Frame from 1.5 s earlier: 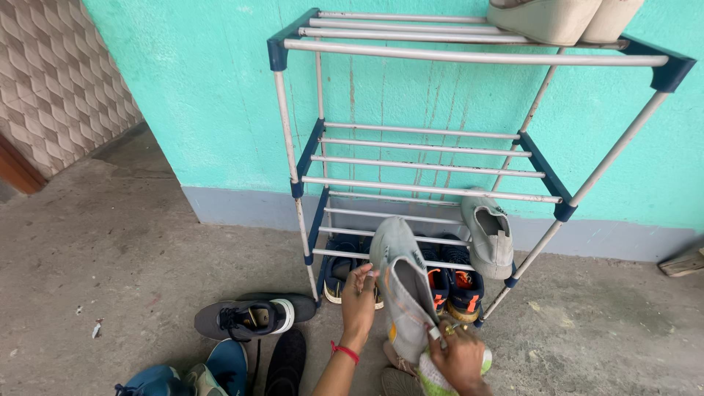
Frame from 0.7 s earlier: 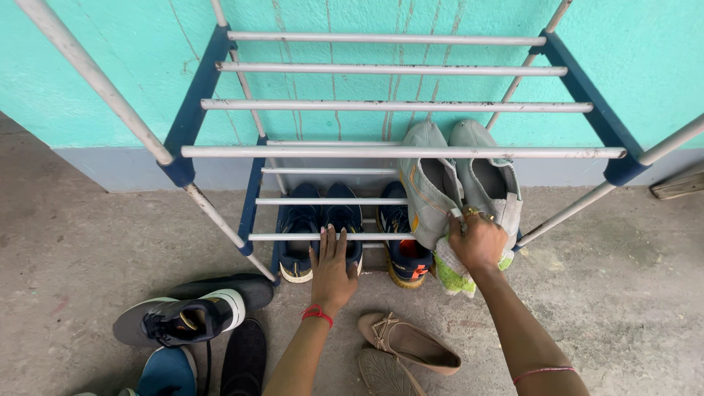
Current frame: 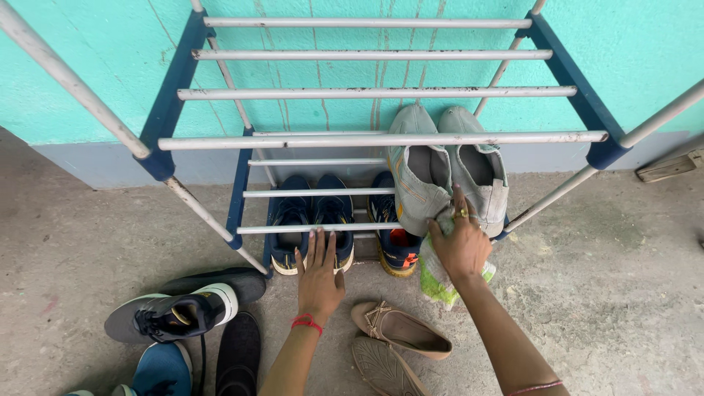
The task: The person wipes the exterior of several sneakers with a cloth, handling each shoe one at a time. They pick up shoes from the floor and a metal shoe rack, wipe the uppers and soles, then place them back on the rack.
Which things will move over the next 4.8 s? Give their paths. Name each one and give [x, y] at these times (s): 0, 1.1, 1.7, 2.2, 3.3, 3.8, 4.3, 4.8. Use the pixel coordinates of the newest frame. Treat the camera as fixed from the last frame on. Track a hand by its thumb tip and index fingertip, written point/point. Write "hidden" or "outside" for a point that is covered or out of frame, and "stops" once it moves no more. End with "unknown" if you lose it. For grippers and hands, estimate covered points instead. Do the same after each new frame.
green and white cloth: [440, 277] outside [311, 386] [303, 379] [361, 373] [366, 388] [313, 374] [311, 357]
dark grey lace-up sneaker with white sole: [172, 315] [172, 315] [172, 315] [170, 302] [282, 362] [312, 361] [302, 356] [310, 358]
left hand: [339, 274]/[331, 234] outside/[174, 382] [219, 361]/[191, 334] [243, 307]/[219, 301] outside outside/[296, 393] [287, 364]/[303, 372] [302, 367]/[312, 367]
right hand: [432, 224]/[461, 191] [277, 358]/[280, 339] [283, 340]/[287, 327] [286, 338]/[291, 328] [359, 336]/[373, 326] [363, 345]/[372, 339] [312, 339]/[317, 336] [311, 395]/[305, 351]

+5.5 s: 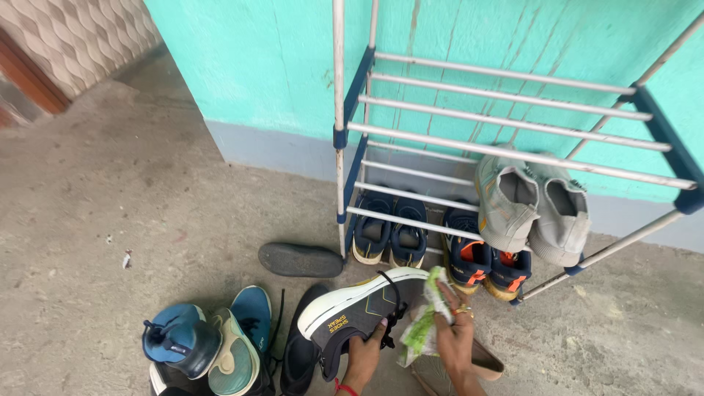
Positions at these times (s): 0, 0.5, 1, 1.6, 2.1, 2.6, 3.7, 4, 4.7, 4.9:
green and white cloth: [425, 319] [436, 352] [423, 368] [460, 378] outside [446, 314] [470, 281] [451, 292] [486, 258] [438, 282]
dark grey lace-up sneaker with white sole: [357, 314] [352, 293] [376, 291] [364, 291] [363, 309] [361, 306] [366, 306] [371, 296] [398, 288] [402, 274]
left hand: [384, 322]/[380, 319] [334, 303]/[351, 298] [325, 314]/[358, 302] [318, 290]/[383, 288] [367, 318]/[379, 306] [390, 319]/[393, 309] [389, 323]/[394, 307] [383, 318]/[394, 302] [366, 319]/[390, 306] [351, 314]/[378, 298]
right hand: [438, 318]/[437, 286] [447, 354]/[444, 328] [409, 344]/[426, 286] outside/[375, 363] [429, 392]/[401, 356] [444, 307]/[433, 279] [475, 284]/[470, 249] [480, 263]/[487, 234] [482, 286]/[498, 234] [440, 303]/[439, 265]

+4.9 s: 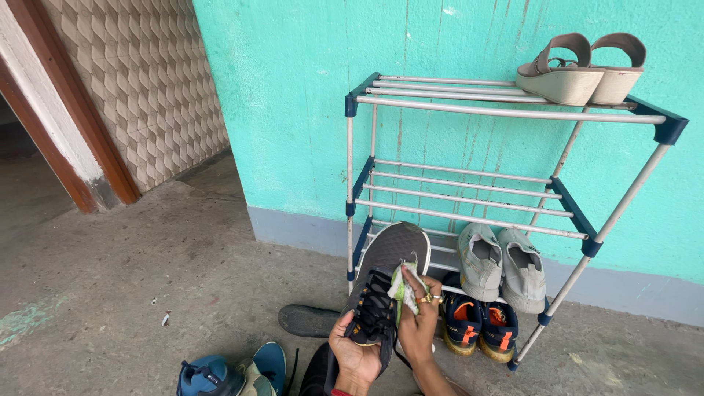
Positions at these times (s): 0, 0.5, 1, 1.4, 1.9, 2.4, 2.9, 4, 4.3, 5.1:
green and white cloth: [404, 286] [403, 251] [382, 290] [379, 326] [374, 312] [387, 315] [378, 353] [391, 338] [387, 300] [405, 294]
dark grey lace-up sneaker with white sole: [383, 286] [372, 276] [366, 275] [365, 283] [365, 279] [361, 277] [351, 296] [356, 284] [363, 285] [369, 296]
left hand: [349, 313]/[367, 303] [343, 297]/[359, 288] [341, 297]/[353, 290] [332, 304]/[342, 298] [333, 303]/[346, 293] [328, 293]/[342, 284] [347, 307]/[359, 298] [320, 296]/[347, 287] [323, 298]/[357, 291] [344, 304]/[360, 304]
right hand: [407, 304]/[402, 272] [407, 277]/[406, 234] [384, 308]/[375, 280] [382, 345]/[370, 321] [376, 333]/[366, 297] [398, 323]/[387, 287] [379, 357]/[370, 337] [397, 335]/[379, 311] [391, 319]/[383, 292] [413, 310]/[400, 289]

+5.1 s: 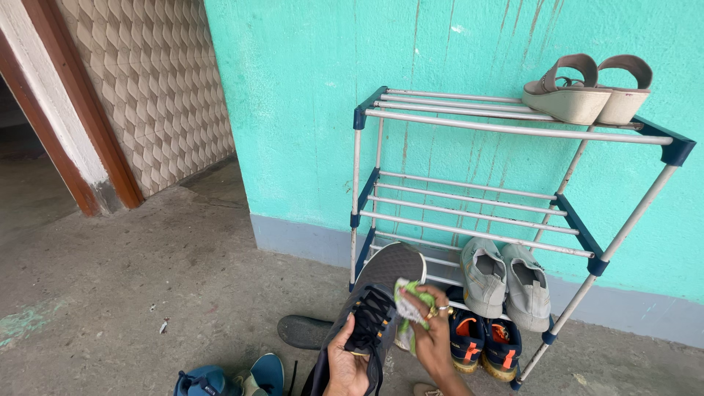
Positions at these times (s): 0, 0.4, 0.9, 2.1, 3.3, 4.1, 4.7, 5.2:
green and white cloth: [410, 308] [418, 308] [442, 291] [403, 288] [370, 340] [392, 329] [397, 339] [408, 297]
dark grey lace-up sneaker with white sole: [374, 308] [370, 316] [360, 318] [344, 339] [348, 348] [351, 337] [348, 339] [348, 345]
left hand: [348, 315]/[364, 316] [367, 327]/[374, 321] [375, 335]/[372, 324] [385, 359]/[382, 354] [382, 372]/[379, 353] [380, 356]/[377, 340] [376, 361]/[375, 340] [382, 367]/[381, 349]
right hand: [417, 325]/[405, 303] [432, 319]/[421, 292] [441, 306]/[436, 279] [414, 315]/[398, 281] [391, 343]/[360, 335] [414, 339]/[385, 319] [385, 340]/[365, 323] [400, 312]/[389, 298]

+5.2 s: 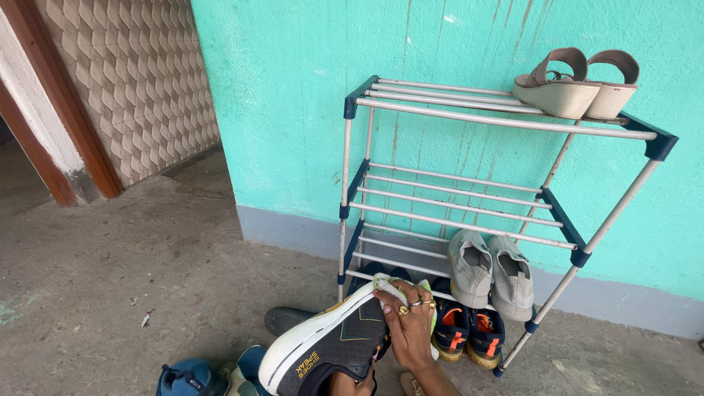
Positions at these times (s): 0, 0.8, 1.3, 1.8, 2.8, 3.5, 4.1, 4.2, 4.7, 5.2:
green and white cloth: [396, 291] [399, 281] [373, 289] [347, 358] [383, 309] [404, 318] [398, 298] [420, 287] [392, 297] [356, 309]
dark grey lace-up sneaker with white sole: [336, 339] [352, 315] [348, 305] [325, 301] [329, 322] [331, 325] [331, 334] [335, 332] [336, 338] [331, 343]
left hand: [370, 360]/[369, 343] [344, 324]/[352, 316] [310, 316]/[339, 306] [265, 315]/[312, 299] [338, 330]/[343, 323] [341, 335]/[333, 326] [351, 345]/[344, 333] [351, 344]/[346, 332] [362, 352]/[352, 340] [361, 365]/[354, 344]
right hand: [389, 306]/[377, 293] [403, 274]/[409, 250] [369, 308]/[376, 282] [358, 358]/[349, 343] [387, 336]/[372, 308] [405, 324]/[404, 293] [410, 320]/[398, 291] [415, 310]/[409, 286] [406, 313]/[391, 290] [356, 328]/[346, 316]

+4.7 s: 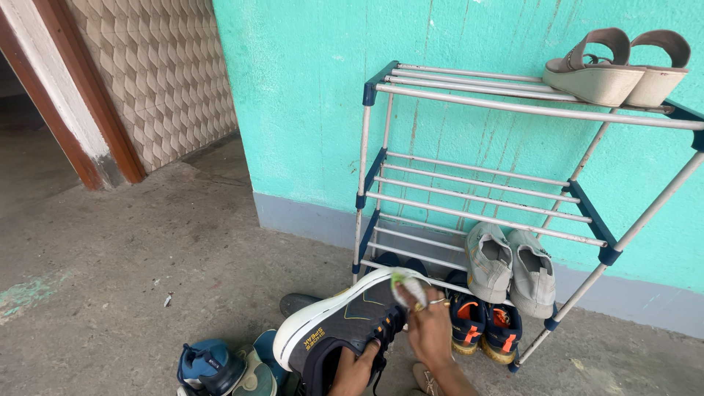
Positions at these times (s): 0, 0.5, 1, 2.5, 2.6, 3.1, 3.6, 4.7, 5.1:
green and white cloth: [408, 289] [372, 300] [419, 313] [382, 316] [381, 326] [381, 295] [379, 327] [393, 302] [386, 313]
dark grey lace-up sneaker with white sole: [349, 328] [344, 333] [349, 332] [356, 316] [349, 314] [346, 310] [350, 307] [352, 322] [351, 327]
left hand: [375, 342]/[365, 330] [374, 355]/[367, 334] [380, 371]/[373, 366] [316, 323]/[350, 311] [321, 316]/[352, 310] [341, 301]/[372, 298] [343, 308]/[367, 302] [375, 344]/[374, 326] [375, 349]/[376, 337]
right hand: [421, 306]/[407, 282] [372, 319]/[361, 307] [421, 292]/[415, 281] [382, 336]/[382, 310] [381, 338]/[376, 316] [389, 301]/[405, 263] [385, 347]/[376, 311] [408, 324]/[406, 293] [403, 323]/[395, 298]

